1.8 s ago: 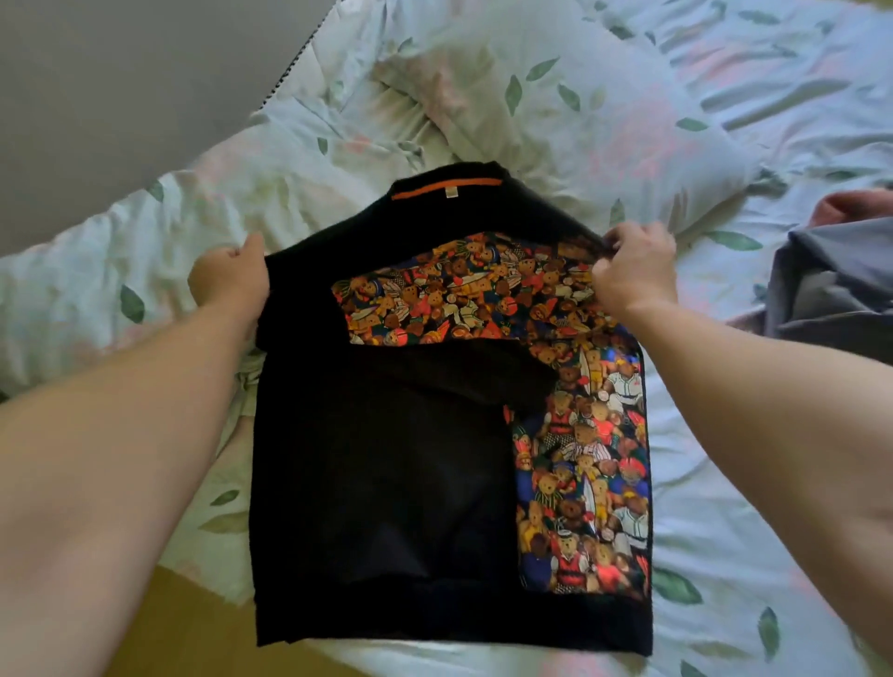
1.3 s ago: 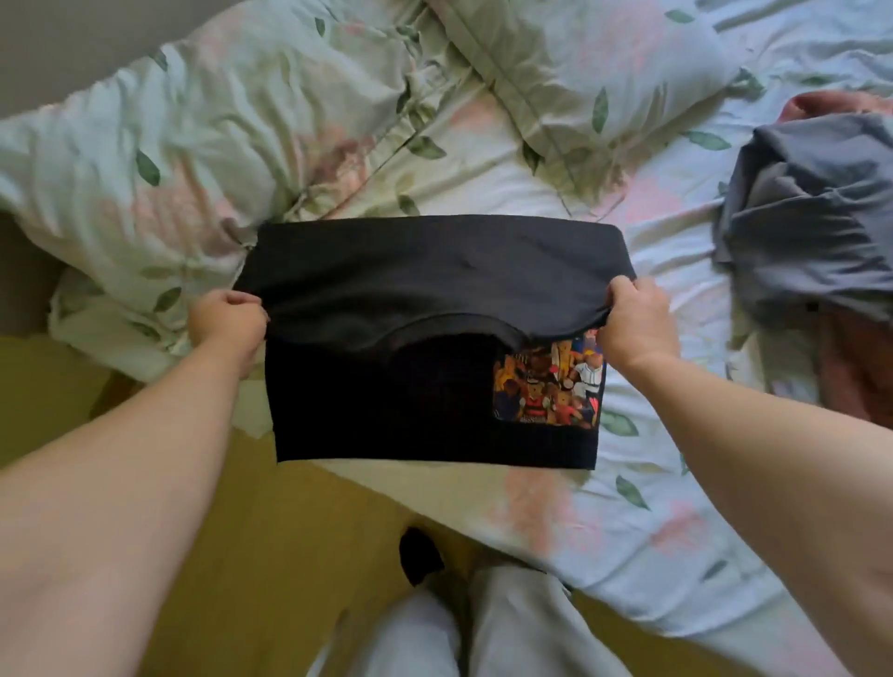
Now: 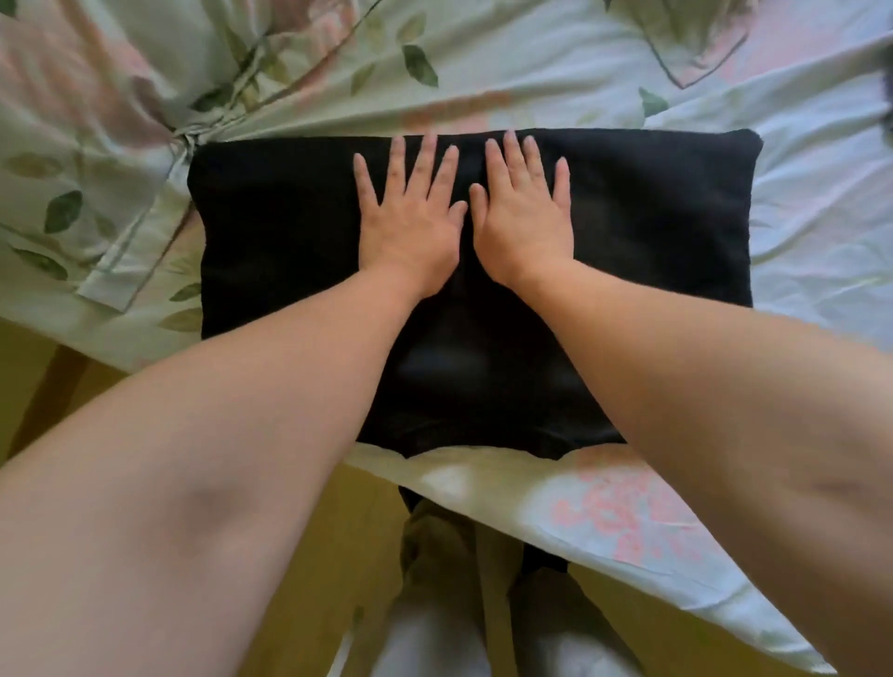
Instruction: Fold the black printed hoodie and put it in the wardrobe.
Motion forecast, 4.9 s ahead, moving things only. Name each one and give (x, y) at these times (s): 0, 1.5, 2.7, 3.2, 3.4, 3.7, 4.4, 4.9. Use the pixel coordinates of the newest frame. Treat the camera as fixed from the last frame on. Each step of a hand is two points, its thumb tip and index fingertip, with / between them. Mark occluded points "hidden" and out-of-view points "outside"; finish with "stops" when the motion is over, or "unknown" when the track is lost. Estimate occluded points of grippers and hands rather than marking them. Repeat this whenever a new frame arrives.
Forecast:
black sweatshirt with teddy bear print: (472, 293) (473, 290) (532, 275) (680, 298) (610, 281) (492, 300) (469, 311) (473, 318)
left hand: (458, 203)/(444, 152) (469, 220)/(449, 166) (499, 214)/(458, 168) unknown
right hand: (479, 188)/(497, 143) (489, 206)/(502, 157) (769, 194)/(770, 240) (826, 149)/(837, 204) (611, 181)/(633, 203) (358, 315)/(381, 280) (516, 236)/(541, 189) (517, 229)/(547, 178)

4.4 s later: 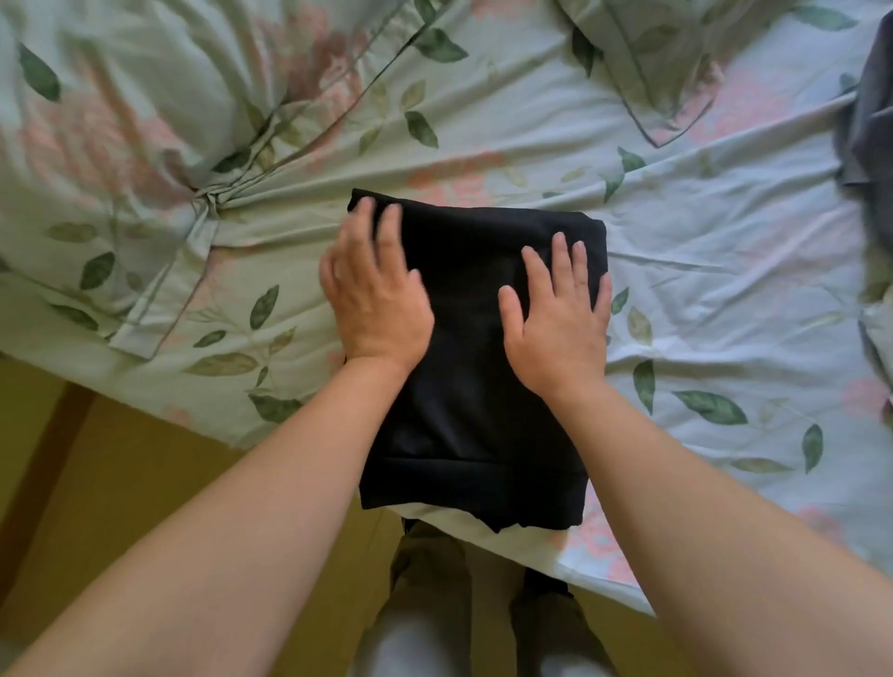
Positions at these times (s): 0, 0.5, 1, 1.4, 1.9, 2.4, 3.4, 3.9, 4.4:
black sweatshirt with teddy bear print: (472, 356) (474, 358) (473, 348) (473, 351) (478, 344) (485, 275) (481, 335) hidden hidden
left hand: (417, 277)/(387, 213) (442, 280)/(420, 231) (342, 396)/(394, 368) (346, 392)/(392, 355) (387, 383)/(389, 381) (368, 245)/(345, 259) (463, 317)/(434, 268) unknown
right hand: (513, 290)/(534, 245) (513, 277)/(539, 230) (587, 384)/(569, 347) (593, 449)/(568, 388) (605, 430)/(576, 387) (589, 235)/(592, 275) (527, 277)/(585, 259) unknown

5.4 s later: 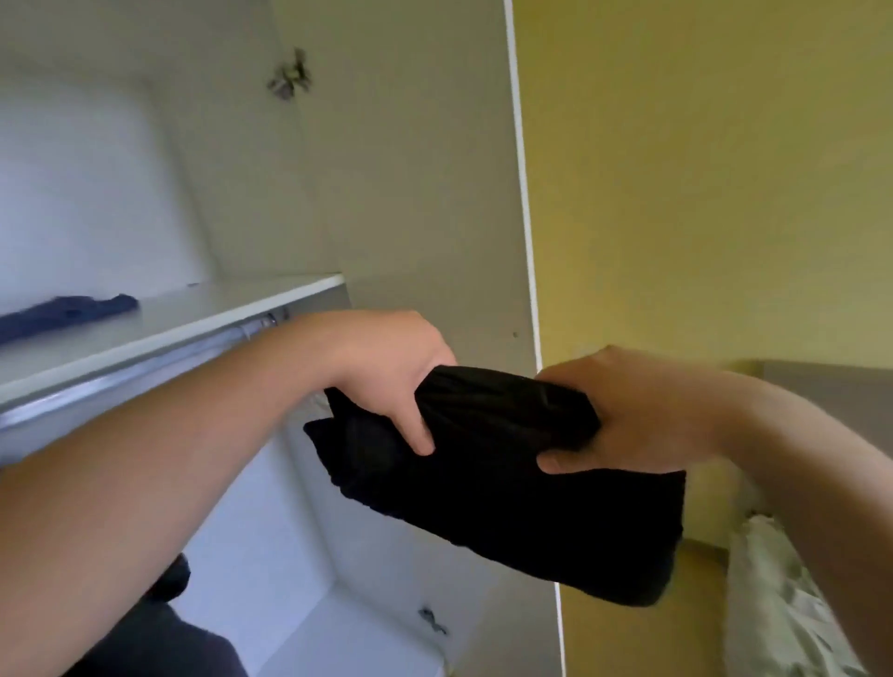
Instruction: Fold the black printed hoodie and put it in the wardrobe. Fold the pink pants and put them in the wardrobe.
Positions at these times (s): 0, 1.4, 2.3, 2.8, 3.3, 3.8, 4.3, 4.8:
black sweatshirt with teddy bear print: (502, 475) (194, 278) (229, 257) (211, 264) (206, 265) (198, 249) (171, 251) hidden
left hand: (428, 456)/(425, 415) (148, 249)/(159, 240) (222, 236)/(218, 245) (222, 255)/(222, 274) (213, 244)/(201, 257) (213, 281)/(234, 274) (370, 269)/(357, 275) outside
right hand: (534, 465)/(544, 432) (212, 249)/(223, 254) (224, 267)/(233, 272) (211, 268)/(216, 272) (220, 263)/(217, 257) (270, 251)/(262, 250) (396, 286)/(402, 300) outside

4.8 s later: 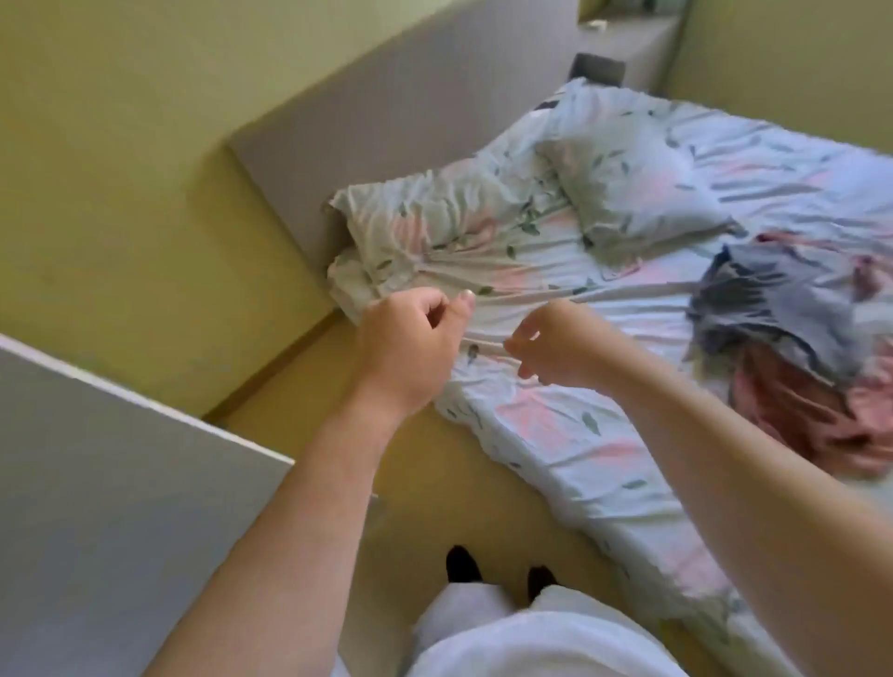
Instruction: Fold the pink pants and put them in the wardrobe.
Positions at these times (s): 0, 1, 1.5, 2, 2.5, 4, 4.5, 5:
pink fleece pants: (795, 405) (795, 405) (816, 397) (845, 380) (797, 287) (695, 281) (643, 251) (631, 230)
left hand: (465, 289)/(439, 344) (690, 431)/(672, 439) (702, 427)/(695, 432) (800, 368)/(815, 382) (724, 305)/(735, 310) (643, 281)/(670, 272) (582, 193)/(591, 201) (576, 103)/(605, 91)
right hand: (506, 337)/(522, 359) (766, 502)/(758, 509) (767, 455)/(759, 459) (771, 423)/(765, 411) (816, 342)/(753, 362) (698, 324)/(672, 315) unknown

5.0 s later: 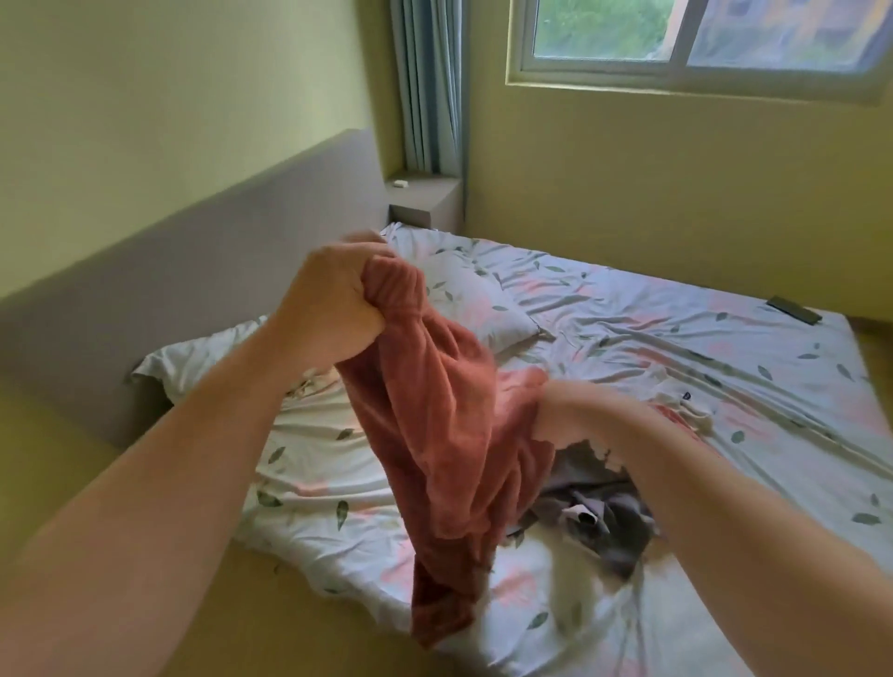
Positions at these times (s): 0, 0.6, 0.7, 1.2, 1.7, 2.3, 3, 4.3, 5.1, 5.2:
pink fleece pants: (446, 426) (367, 357) (353, 343) (319, 326) (300, 300) (339, 298) (359, 291) (368, 271) (330, 277) (324, 272)
left hand: (368, 314)/(391, 305) (263, 194)/(288, 183) (221, 177)/(238, 160) (16, 117)/outside (2, 30)/outside (80, 56)/(75, 12) (168, 30)/outside outside/(250, 39) outside outside
right hand: (540, 434)/(545, 431) (374, 346)/(393, 308) (378, 379)/(397, 333) (363, 92)/(429, 120) outside (426, 29)/(441, 29) (442, 76)/(377, 47) outside/(391, 8) (329, 46)/(367, 51) (295, 13)/(360, 7)

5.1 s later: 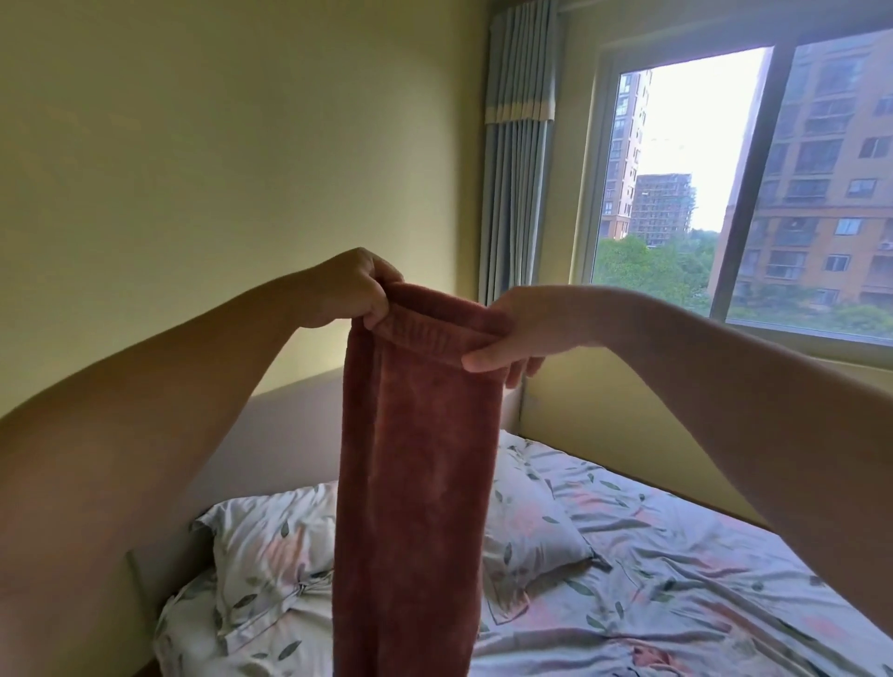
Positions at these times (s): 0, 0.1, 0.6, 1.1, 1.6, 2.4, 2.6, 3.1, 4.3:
pink fleece pants: (416, 482) (412, 477) (420, 484) (473, 464) (455, 474) (412, 500) (427, 622) outside outside
left hand: (366, 323)/(384, 317) (377, 320)/(396, 309) (392, 320)/(398, 302) (394, 309)/(422, 302) (433, 352)/(440, 348) (371, 500)/(387, 483) outside/(382, 661) outside outside
right hand: (464, 367)/(482, 365) (449, 350)/(482, 345) (459, 339)/(463, 321) (485, 315)/(458, 317) (466, 355)/(479, 351) (449, 510)/(450, 496) outside/(460, 664) outside outside

